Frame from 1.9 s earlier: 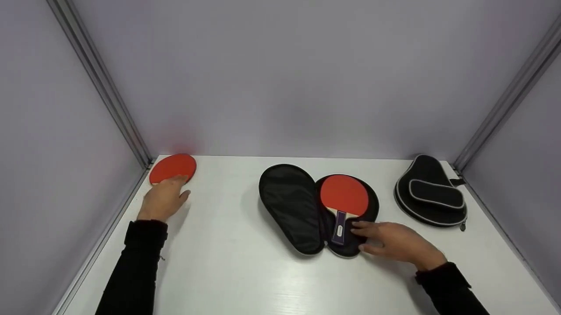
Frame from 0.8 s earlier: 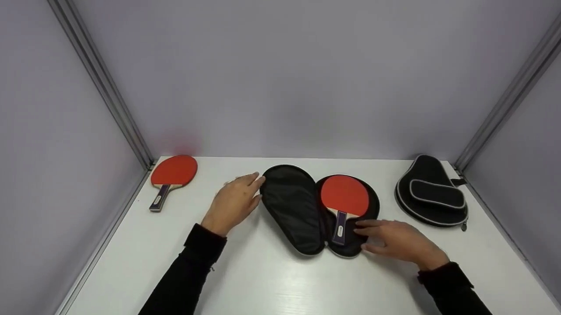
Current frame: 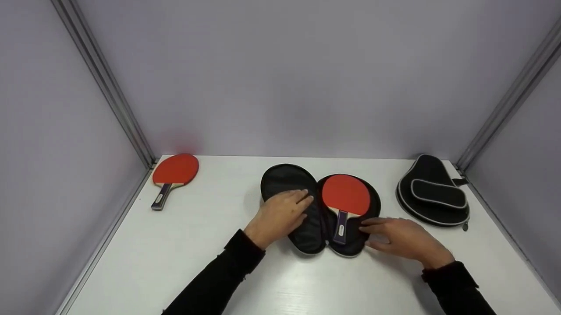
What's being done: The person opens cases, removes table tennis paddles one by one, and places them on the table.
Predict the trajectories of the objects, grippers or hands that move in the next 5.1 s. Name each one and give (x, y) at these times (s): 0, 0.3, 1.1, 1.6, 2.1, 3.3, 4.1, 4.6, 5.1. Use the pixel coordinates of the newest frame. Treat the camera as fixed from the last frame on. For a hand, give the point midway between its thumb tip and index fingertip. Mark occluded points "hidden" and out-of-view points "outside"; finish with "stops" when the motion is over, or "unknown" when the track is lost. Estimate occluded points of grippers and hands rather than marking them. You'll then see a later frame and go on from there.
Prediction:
red table tennis paddle: (345, 200) (345, 200) (345, 200) (345, 200) (345, 200) (346, 197) (347, 190) (342, 186) (341, 182)
left hand: (309, 204) (323, 211) (343, 235) (345, 237) (346, 235) (347, 228) (348, 209) (336, 193) (329, 188)

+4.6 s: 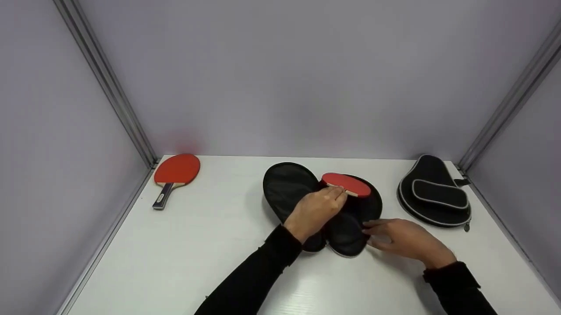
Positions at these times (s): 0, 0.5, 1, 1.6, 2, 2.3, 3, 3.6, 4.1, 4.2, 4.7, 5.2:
red table tennis paddle: (345, 186) (343, 182) (329, 170) (304, 159) (283, 154) (268, 152) (242, 157) (229, 161) (222, 165) (220, 166) stops
left hand: (338, 193) (332, 188) (317, 179) (291, 170) (270, 165) (259, 164) (234, 168) (220, 171) (216, 175) (216, 176) (220, 186) (222, 191)

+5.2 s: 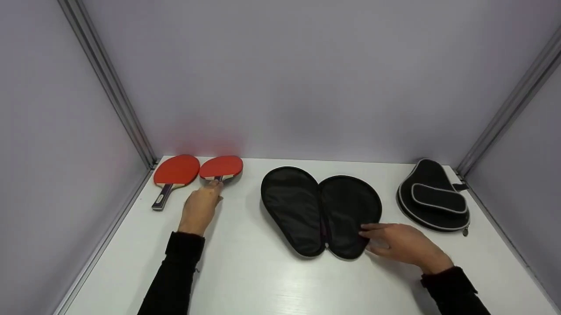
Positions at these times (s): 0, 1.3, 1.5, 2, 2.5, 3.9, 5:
left hand: (222, 193) (222, 199) (233, 193) (259, 189) (266, 184) (289, 175) (311, 189)

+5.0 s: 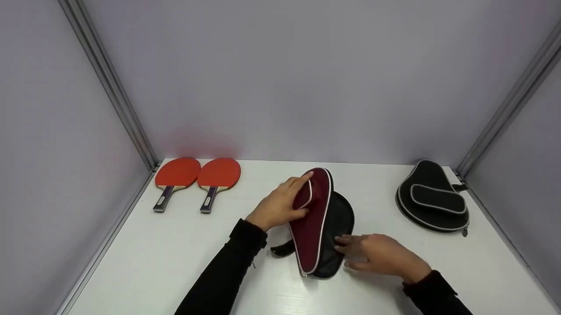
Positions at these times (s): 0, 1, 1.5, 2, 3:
maroon paddle case with black lining: (317, 224) (304, 228) (286, 234) (255, 240) (225, 241)
left hand: (311, 190) (305, 198) (293, 206) (267, 215) (244, 227)
right hand: (341, 254) (344, 248) (345, 248) (346, 248) (358, 234)

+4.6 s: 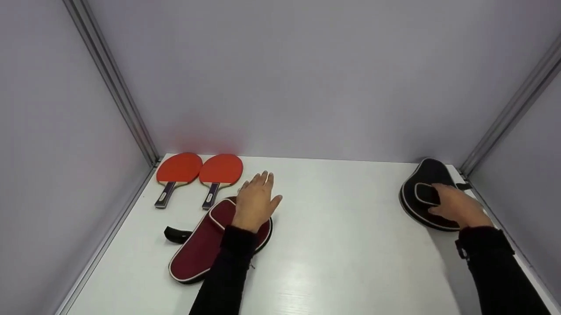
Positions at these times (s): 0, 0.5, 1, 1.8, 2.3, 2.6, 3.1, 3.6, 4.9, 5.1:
black paddle case with white piping: hidden (431, 198) (426, 203) (399, 203) (368, 205) (348, 206) (325, 209) stops

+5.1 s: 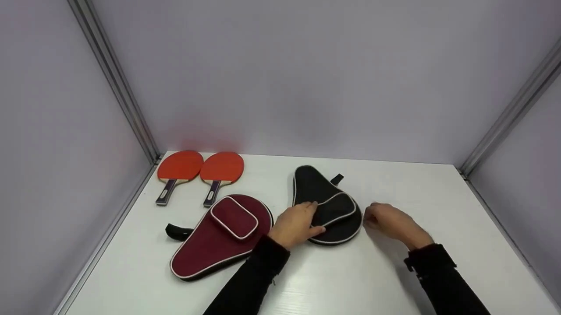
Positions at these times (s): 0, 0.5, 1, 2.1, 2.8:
right hand: (367, 222) (367, 222) (366, 229) (342, 245) (334, 241)

